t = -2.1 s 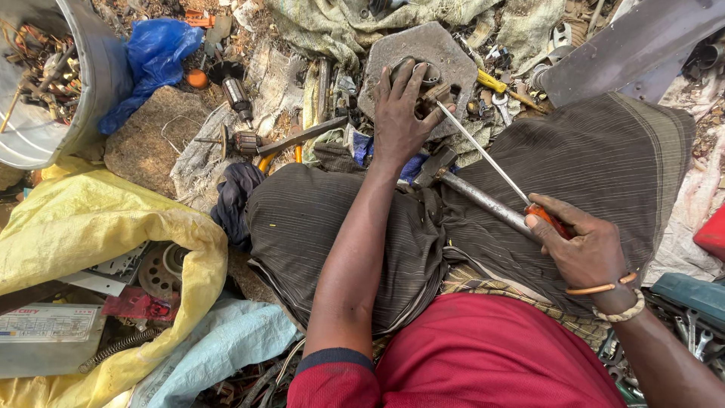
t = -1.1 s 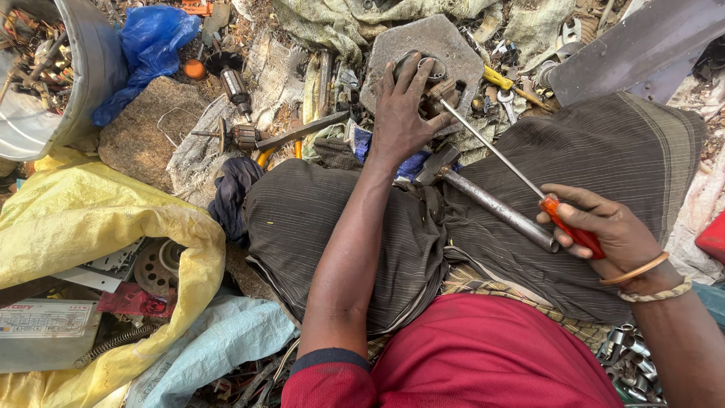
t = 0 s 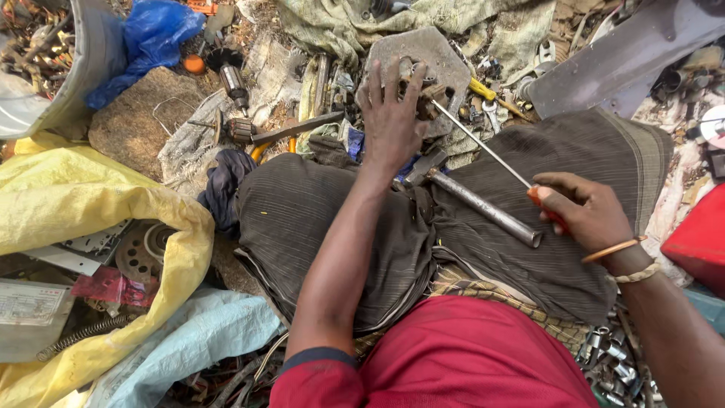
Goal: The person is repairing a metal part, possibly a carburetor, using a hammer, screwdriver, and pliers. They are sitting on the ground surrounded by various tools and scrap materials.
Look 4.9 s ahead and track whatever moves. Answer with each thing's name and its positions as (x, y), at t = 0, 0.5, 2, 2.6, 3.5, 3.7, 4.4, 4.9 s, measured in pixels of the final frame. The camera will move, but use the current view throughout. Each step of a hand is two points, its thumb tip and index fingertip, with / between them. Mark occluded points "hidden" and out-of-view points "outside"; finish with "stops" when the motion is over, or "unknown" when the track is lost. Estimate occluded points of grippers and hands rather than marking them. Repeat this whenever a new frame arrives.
red-handled screwdriver: (510, 171) (498, 153) (510, 177) (505, 175) (524, 184) stops
left hand: (422, 126)/(417, 72) (462, 108)/(468, 123) (486, 126)/(490, 127) (480, 116)/(486, 113) (434, 105)/(445, 106) (439, 105)/(438, 100) (437, 111)/(442, 108) (435, 102)/(438, 106)
right hand: (531, 196)/(529, 185) (526, 193)/(537, 172) (521, 187)/(527, 188) (509, 185)/(515, 182) (526, 193)/(524, 183) (521, 191)/(519, 183) stops

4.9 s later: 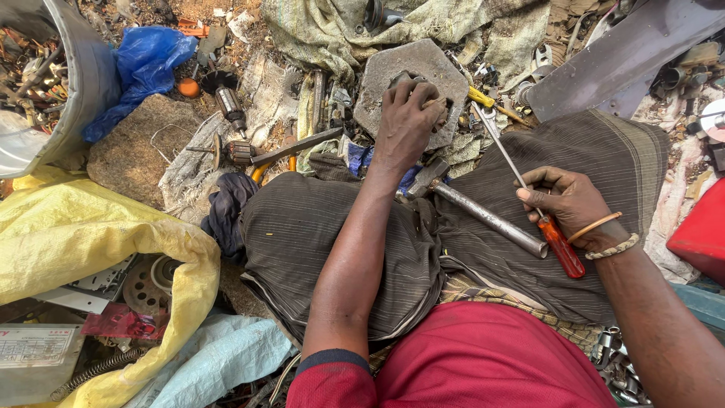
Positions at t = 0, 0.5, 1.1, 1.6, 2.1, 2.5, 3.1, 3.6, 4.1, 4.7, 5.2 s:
red-handled screwdriver: (527, 193) (527, 170) (507, 73) stops
metal carburetor body: (417, 96) (414, 105) (414, 103) (424, 113) (385, 107) (388, 116) (372, 120) (380, 118) (391, 109) stops
steel-handled hammer: (473, 210) (473, 210) (473, 210) (473, 210) (463, 203) (458, 163) (471, 184) (449, 222) stops
rusty carburetor bowl cover: hidden hidden hidden hidden (408, 102) (409, 112) (410, 105) (417, 107) (451, 78) hidden hidden
left hand: (432, 110)/(436, 113) (164, 192)/(155, 196) (335, 125)/(319, 100) (429, 157)/(416, 84) (393, 132)/(366, 105) (368, 139)/(366, 113) (365, 139)/(354, 106) (385, 159)/(355, 92) (362, 95)/(341, 85) (365, 92)/(345, 88) (387, 94)/(369, 98)
right hand: (522, 194)/(520, 187) (522, 168)/(518, 161) (414, 148)/(442, 93) (445, 115)/(452, 104) (446, 204)/(451, 209) (452, 197)/(475, 151) (469, 206)/(477, 164) (427, 110)/(436, 97) (454, 87)/(476, 65) (268, 79)/(264, 54) (500, 172)/(510, 151)

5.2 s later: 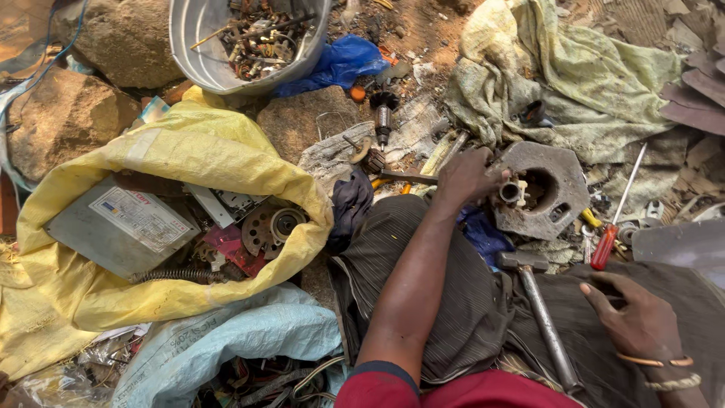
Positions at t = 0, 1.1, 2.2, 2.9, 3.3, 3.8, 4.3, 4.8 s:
metal carburetor body: (507, 189) (549, 216) (370, 108) (359, 125) (370, 121) (370, 119) (378, 118) (379, 118)
yellow-handled pliers: (392, 185) (392, 185) (392, 185) (392, 185) (409, 197) (408, 200) (413, 184) (419, 166)
flat metal file: (410, 178) (410, 178) (410, 178) (462, 126) (457, 121) stops
left hand: (508, 178)/(485, 173) (537, 257)/(553, 184) (325, 125)/(359, 93) (320, 136)/(347, 107) (327, 134)/(355, 102) (329, 129)/(356, 97) (335, 128)/(360, 100) (336, 127)/(363, 94)
right hand: (583, 291)/(595, 277) (576, 237)/(586, 230) (546, 212)/(549, 212) (436, 165)/(435, 176) (414, 202)/(408, 192) (409, 198)/(397, 195) (387, 187)/(399, 191) (421, 173)/(418, 171)

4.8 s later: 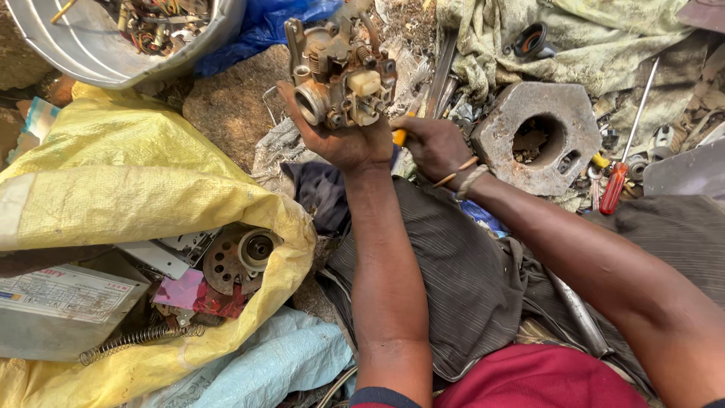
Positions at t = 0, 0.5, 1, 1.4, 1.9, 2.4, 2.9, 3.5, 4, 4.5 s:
metal carburetor body: (340, 79) (341, 92) (412, 59) (488, 88) (491, 98) (500, 104) (509, 111) (521, 93) (509, 98) (513, 113)
yellow-handled pliers: (401, 134) (405, 82) (580, 118) (554, 233) (550, 228) (545, 222) (543, 217) (586, 186) (596, 203) (593, 210)
dark navy rag: (317, 190) (341, 167) stops
left hand: (286, 101)/(312, 49) (281, 100)/(317, 52) (345, 69)/(386, 29) (451, 64)/(471, 47) (454, 70)/(476, 51) (468, 74)/(488, 55) (484, 76)/(485, 92) (492, 84)/(479, 54) (465, 72)/(491, 58) (485, 74)/(506, 59)
right hand: (400, 135)/(396, 132) (394, 124)/(403, 89) (545, 163)/(557, 98) (538, 260)/(513, 223) (534, 246)/(511, 220) (529, 236)/(510, 220) (520, 238)/(506, 231) (544, 199)/(575, 167) (582, 223)/(559, 194) (585, 236)/(578, 202)

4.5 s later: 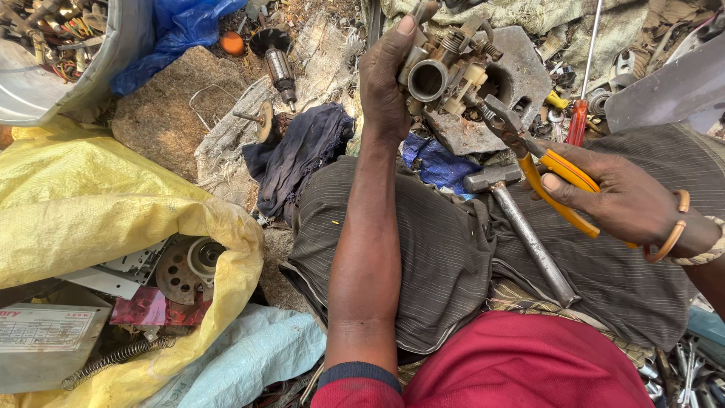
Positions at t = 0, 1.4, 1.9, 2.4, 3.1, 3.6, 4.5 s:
metal carburetor body: (445, 70) (465, 89) (440, 69) (456, 63) (490, 76) (490, 72) (503, 69)
yellow-handled pliers: (535, 159) (518, 170) (519, 149) (513, 146) (565, 117) (567, 115) (575, 115)
left hand: (402, 34)/(429, 12) (440, 56)/(443, 31) (385, 54)/(408, 34) (418, 71)/(413, 29) (497, 134)/(470, 41) (498, 130)/(477, 42) (485, 101)/(499, 67)
right hand: (542, 186)/(538, 150) (507, 192)/(515, 187) (508, 167)/(520, 129) (503, 163)/(514, 125) (549, 135)/(568, 89) (550, 140)/(572, 77) (559, 141)/(585, 82)

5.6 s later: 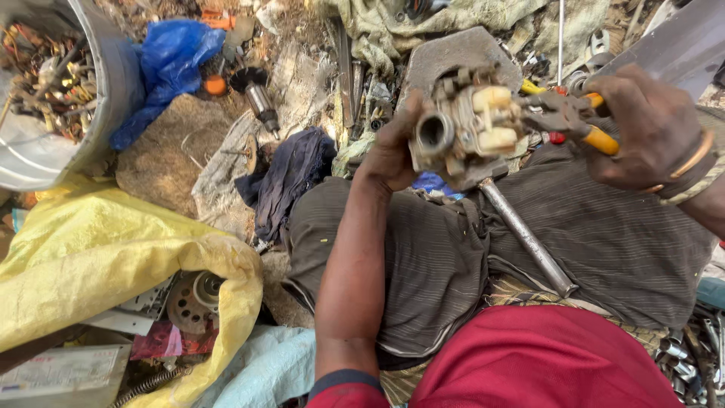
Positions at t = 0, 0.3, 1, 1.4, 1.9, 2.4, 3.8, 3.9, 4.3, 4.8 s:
metal carburetor body: (467, 125) (462, 95) (456, 81) (464, 85) (466, 94) (428, 78) (434, 96) (433, 99) (436, 99) (428, 92)
yellow-handled pliers: (580, 118) (570, 111) (584, 89) (571, 98) (556, 76) (518, 158) (522, 187) (522, 190) (521, 197) (519, 198)
left hand: (423, 106)/(460, 94) (460, 123)/(438, 72) (453, 140)/(425, 75) (443, 92)/(441, 68) (434, 83)/(432, 60) (402, 79)/(388, 39) (403, 69)/(415, 29) (406, 75)/(419, 34) (409, 70)/(419, 35) (398, 67)/(414, 29)
right hand: (572, 121)/(592, 96) (552, 132)/(576, 118) (552, 117)/(566, 112) (539, 113)/(544, 116) (495, 113)/(516, 93) (518, 175)/(501, 171) (541, 205)/(495, 199) (544, 207)/(501, 210) (538, 214)/(498, 223) (539, 218)/(501, 209)

